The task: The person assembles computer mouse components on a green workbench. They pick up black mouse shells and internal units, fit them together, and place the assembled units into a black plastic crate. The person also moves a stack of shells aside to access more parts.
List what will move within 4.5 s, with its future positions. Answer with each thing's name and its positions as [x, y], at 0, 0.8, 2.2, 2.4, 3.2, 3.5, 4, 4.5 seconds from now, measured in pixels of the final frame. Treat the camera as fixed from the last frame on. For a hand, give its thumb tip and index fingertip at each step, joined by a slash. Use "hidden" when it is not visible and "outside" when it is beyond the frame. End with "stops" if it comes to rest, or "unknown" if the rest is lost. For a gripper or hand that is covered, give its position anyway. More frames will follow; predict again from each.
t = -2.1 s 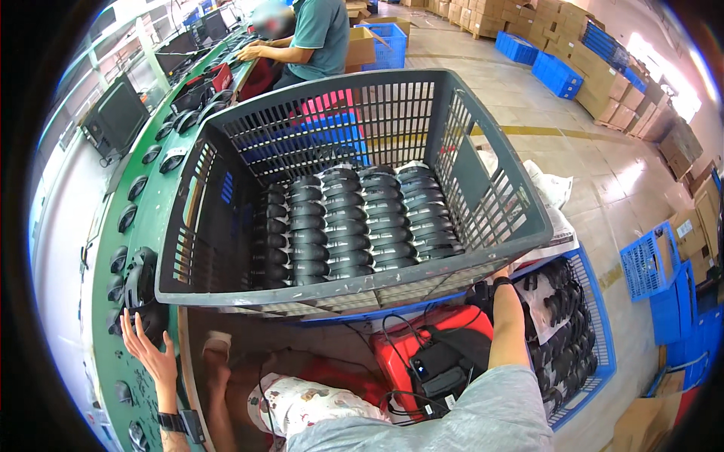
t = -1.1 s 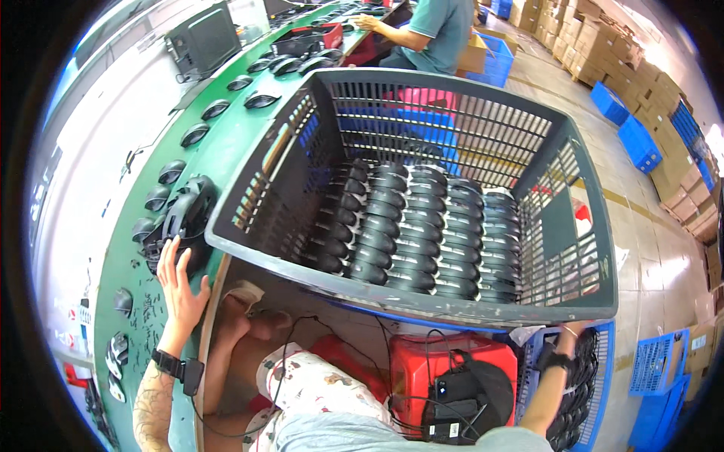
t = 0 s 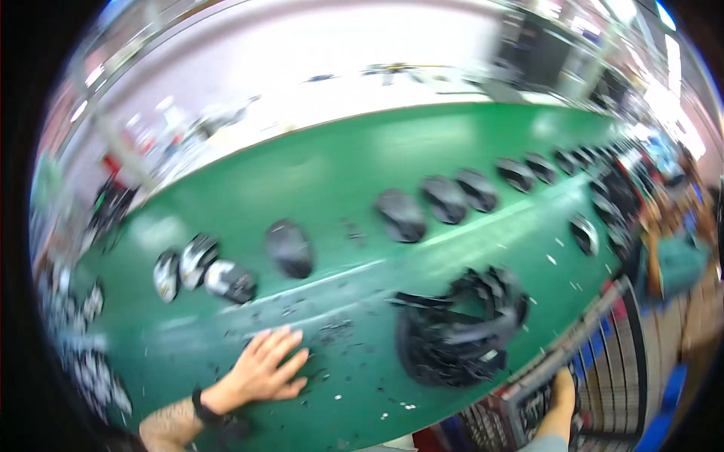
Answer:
small stack of black mouse shells: hidden hidden [560, 357] [525, 363] [520, 376] [503, 370] hidden hidden
black and white mouse body: [230, 281] [252, 269] [171, 271] [171, 276] [190, 290] stops
left hand: [301, 382]/[302, 353] [263, 265]/[230, 247] [185, 269]/[169, 258] [178, 277]/[151, 262] [308, 398]/[295, 361] [309, 399]/[299, 365] [308, 399]/[296, 364] [318, 402]/[300, 368]
right hand: [538, 330]/[553, 320] [527, 293]/[540, 278] [547, 362]/[550, 357] [507, 363]/[535, 352] [512, 354]/[520, 351] [491, 377]/[506, 372] [486, 389]/[482, 389] [492, 389]/[486, 390]

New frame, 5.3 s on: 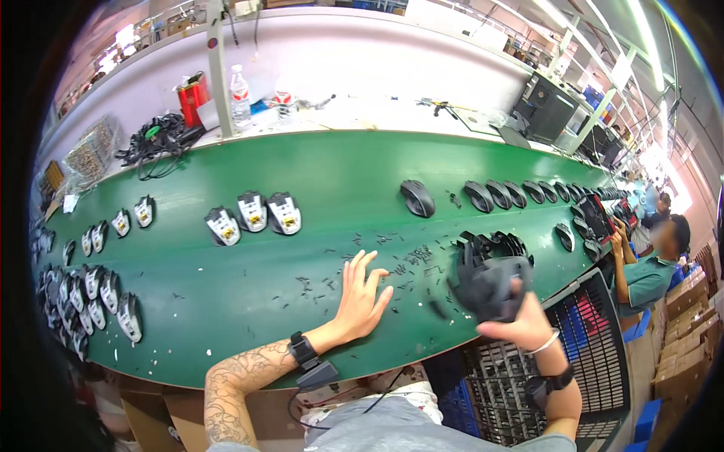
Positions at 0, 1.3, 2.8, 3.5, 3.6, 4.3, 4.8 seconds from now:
small stack of black mouse shells: [490, 287] [415, 209] [390, 322] [444, 338] [445, 339] [443, 195] [350, 356]
black forked mouse top shell: hidden [324, 251] [221, 245] [222, 245] [223, 245] [228, 245] [219, 243]
left hand: [386, 290]/[381, 275] [335, 269]/[332, 263] [232, 245]/[224, 240] [231, 251]/[225, 245] [232, 251]/[226, 245] [239, 251]/[231, 245] [232, 247]/[224, 241]
right hand: [484, 332]/[491, 293] [407, 238]/[425, 213] [408, 344]/[403, 313] [452, 360]/[447, 332] [455, 364]/[450, 338] [433, 214]/[448, 190] [374, 375]/[360, 352]

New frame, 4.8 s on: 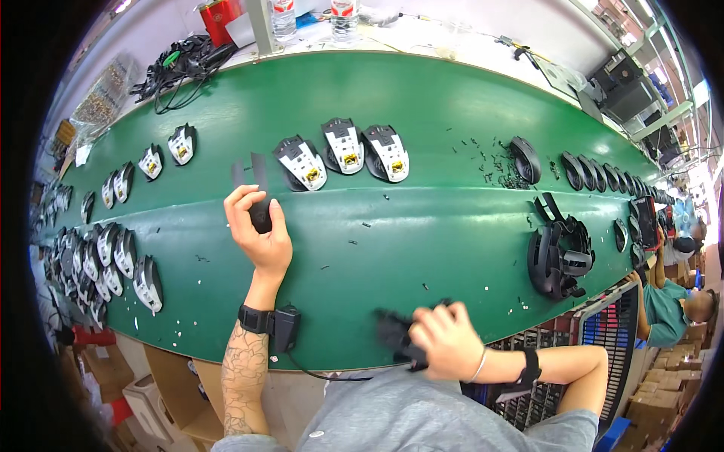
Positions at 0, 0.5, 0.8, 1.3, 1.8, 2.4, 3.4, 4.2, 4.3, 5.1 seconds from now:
small stack of black mouse shells: [407, 336] [392, 227] [320, 233] [521, 192] [526, 207] stops
black and white mouse body: [386, 154] [386, 154] [386, 154] [386, 154] [386, 154] [386, 154] [362, 158] [406, 219] [400, 215] [393, 220]
black forked mouse top shell: [256, 198] [209, 200] [193, 197] [247, 196] [421, 208] [437, 215] [483, 193] [409, 212] [402, 210] [397, 214]
left hand: [273, 201]/[263, 195] [232, 197]/[219, 194] [208, 194]/[196, 192] [249, 199]/[240, 194] [395, 239]/[338, 184] [398, 207]/[398, 219] [372, 182]/[327, 130] [411, 231]/[378, 190] [407, 230]/[373, 190] [377, 219]/[365, 201]
right hand: [428, 356]/[419, 333] [390, 257]/[407, 215] [333, 262]/[337, 221] [505, 215]/[534, 196] [487, 224]/[549, 183] [406, 238]/[430, 187] [452, 206]/[467, 182] [400, 249]/[417, 203] [400, 247]/[414, 202] [420, 222]/[414, 237]

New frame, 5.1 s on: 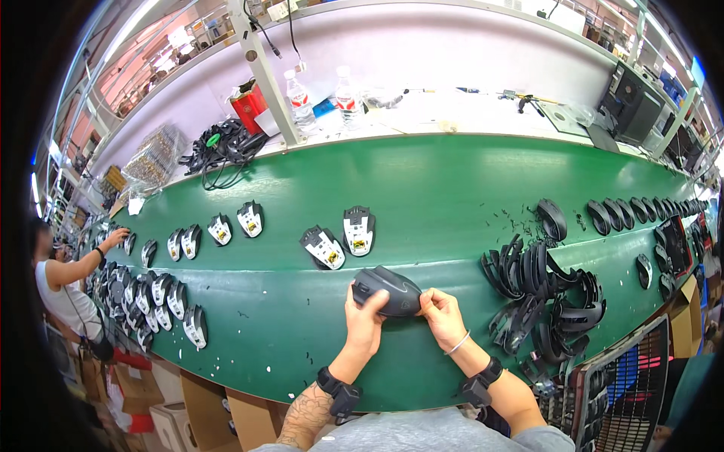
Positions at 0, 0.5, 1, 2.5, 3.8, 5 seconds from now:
black and white mouse body: [387, 294] [398, 290] [423, 258] [494, 235] stops
black and white mouse body: [359, 231] [359, 231] [359, 231] [359, 231] [425, 276] [418, 271]
black forked mouse top shell: [388, 289] [399, 284] [427, 255] [494, 235] stops
black forked mouse top shell: hidden hidden hidden [436, 282] [425, 270] [416, 264]
left hand: [380, 292]/[374, 277] [353, 276]/[390, 293] [414, 265]/[420, 284] [430, 259]/[432, 265] [398, 253]/[418, 253] [420, 273]/[408, 254]
right hand: [421, 293]/[418, 307] [432, 283]/[416, 295] [463, 275]/[470, 264] [430, 299]/[442, 263] [419, 298]/[442, 264] [448, 279]/[443, 289]

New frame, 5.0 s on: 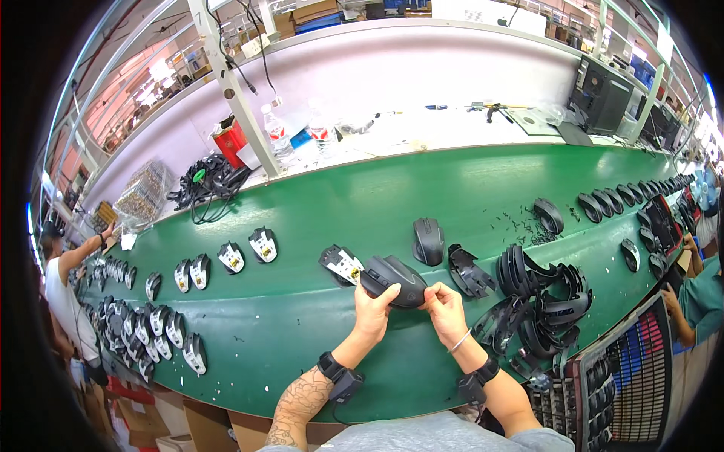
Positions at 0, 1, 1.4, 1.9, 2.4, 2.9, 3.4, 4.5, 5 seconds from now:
black and white mouse body: [394, 282] [402, 285] [408, 278] [397, 258] [395, 253] [395, 253] [395, 253] [412, 251] [432, 243]
black and white mouse body: [342, 264] [342, 264] [342, 264] [342, 264] [342, 264] [342, 264] [342, 264] [342, 264] [366, 251]
black forked mouse top shell: [395, 278] [402, 279] [408, 272] [398, 256] [395, 253] [395, 253] [395, 253] [412, 251] [432, 243]
black forked mouse top shell: [468, 271] [468, 271] [468, 271] [469, 265] [458, 269] [461, 273] [459, 264] [468, 256] [464, 259]
black forked mouse top shell: hidden hidden hidden hidden hidden hidden [444, 296] [485, 268] [485, 268]
left hand: [397, 285]/[386, 270] [368, 262]/[394, 288] [409, 287]/[411, 302] [388, 260]/[382, 270] [443, 282]/[448, 266] [452, 281]/[450, 274] [441, 280]/[446, 281] [416, 272]/[396, 233] [371, 250]/[329, 237]
right hand: [426, 288]/[424, 299] [436, 278]/[420, 294] [437, 277]/[423, 291] [460, 284]/[464, 266] [454, 288]/[457, 275] [455, 291]/[459, 272] [447, 280]/[471, 247] [457, 275]/[474, 250] [456, 275]/[466, 254]

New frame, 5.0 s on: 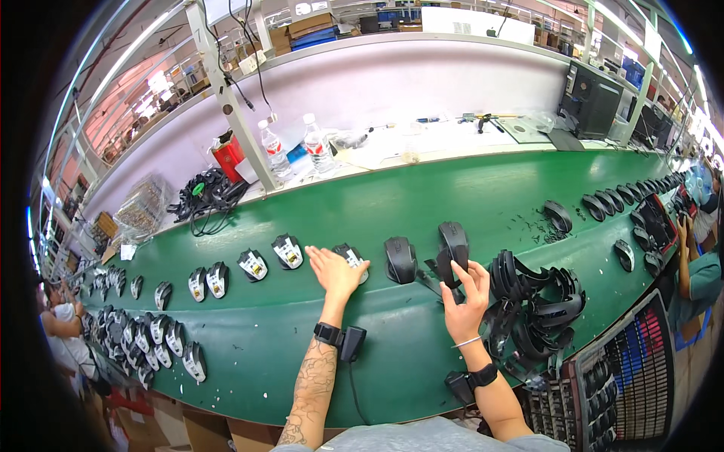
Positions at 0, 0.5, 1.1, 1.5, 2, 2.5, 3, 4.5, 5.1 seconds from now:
black and white mouse body: [350, 261] [361, 249] [407, 279] [403, 281] [402, 280] [399, 286] [412, 277] [387, 256] [387, 256]
black forked mouse top shell: [451, 268] [431, 281] [409, 280] [401, 281] [400, 278] [398, 284] [411, 272] [387, 256] [387, 256]
black forked mouse top shell: [431, 278] [431, 278] [431, 278] [431, 278] [431, 278] [431, 278] [431, 278] [419, 288] [428, 281]
left hand: [365, 261]/[323, 249] [379, 263]/[351, 245] [378, 267]/[402, 264] [414, 293]/[388, 267] [404, 286]/[387, 265] [363, 264]/[380, 269] [409, 285]/[413, 301] [403, 278]/[409, 285] [335, 245]/[303, 236]
right hand: [446, 285]/[454, 263] [426, 296]/[444, 270] [407, 305]/[429, 278] [408, 304]/[420, 275] [427, 289]/[425, 302] [424, 288]/[420, 299] [444, 277]/[426, 291] [410, 307]/[419, 270] [415, 297]/[421, 280]

